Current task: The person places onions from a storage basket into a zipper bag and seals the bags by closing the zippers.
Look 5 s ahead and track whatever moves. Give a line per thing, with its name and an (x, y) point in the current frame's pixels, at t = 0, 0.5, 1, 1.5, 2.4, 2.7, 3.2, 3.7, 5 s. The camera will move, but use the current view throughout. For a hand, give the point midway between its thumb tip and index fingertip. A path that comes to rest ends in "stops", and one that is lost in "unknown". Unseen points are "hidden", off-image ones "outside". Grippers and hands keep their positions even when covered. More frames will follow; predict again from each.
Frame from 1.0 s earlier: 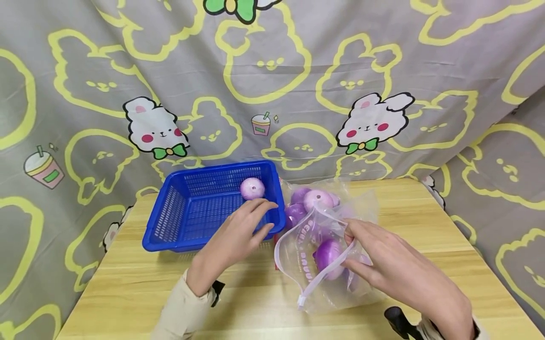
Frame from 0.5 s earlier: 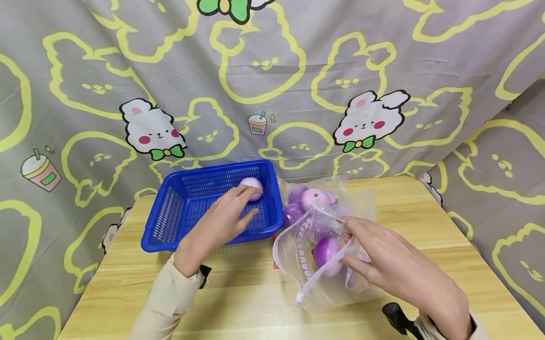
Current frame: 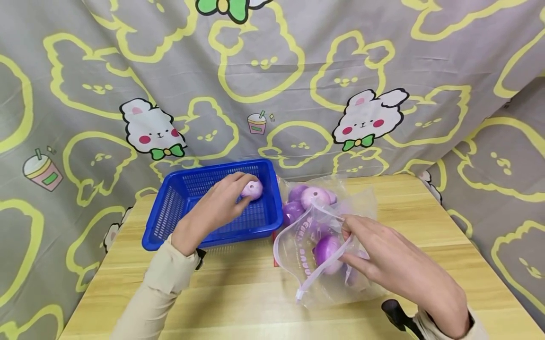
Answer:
purple and white onion: (251, 189) (252, 188) (251, 189) (252, 188) (249, 193) (251, 194) (241, 193) (243, 185) (262, 194)
left hand: (254, 191) (256, 185) (254, 181) (254, 180) (253, 189) (255, 190) (245, 189) (245, 182) (262, 189)

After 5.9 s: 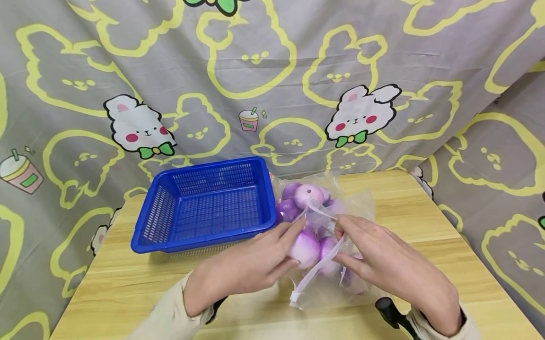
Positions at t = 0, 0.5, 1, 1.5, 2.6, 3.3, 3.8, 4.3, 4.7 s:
purple and white onion: (303, 250) (316, 262) (331, 281) (329, 277) (302, 293) (291, 315) (292, 317) (300, 323) (297, 323)
clear zipper bag with white slider, holding onions: (324, 257) (326, 258) (325, 256) (321, 253) (308, 257) (313, 270) (311, 275) (318, 281) (312, 281)
left hand: (303, 242) (317, 261) (301, 263) (287, 257) (270, 243) (276, 269) (271, 278) (283, 287) (275, 284)
right hand: (337, 249) (337, 248) (338, 248) (339, 246) (348, 255) (261, 264) (266, 265) (277, 279) (280, 266)

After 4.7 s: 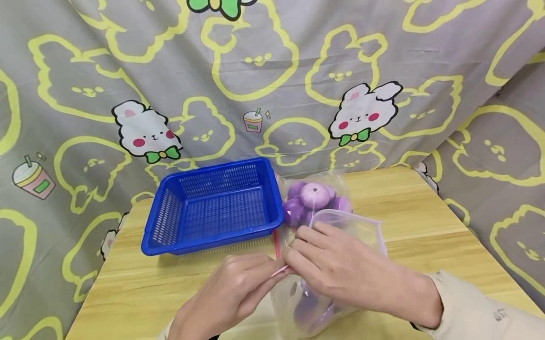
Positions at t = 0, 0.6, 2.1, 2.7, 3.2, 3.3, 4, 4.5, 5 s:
clear zipper bag with white slider, holding onions: (325, 274) (316, 280) (315, 288) (315, 290) (316, 289) (316, 289) (322, 288) (321, 285) (320, 280)
left hand: (288, 279) (279, 273) (269, 275) (265, 275) (264, 276) (264, 276) (259, 267) (244, 264) (243, 252)
right hand: (293, 260) (293, 256) (315, 248) (325, 246) (335, 246) (337, 245) (351, 241) (369, 234) (379, 225)

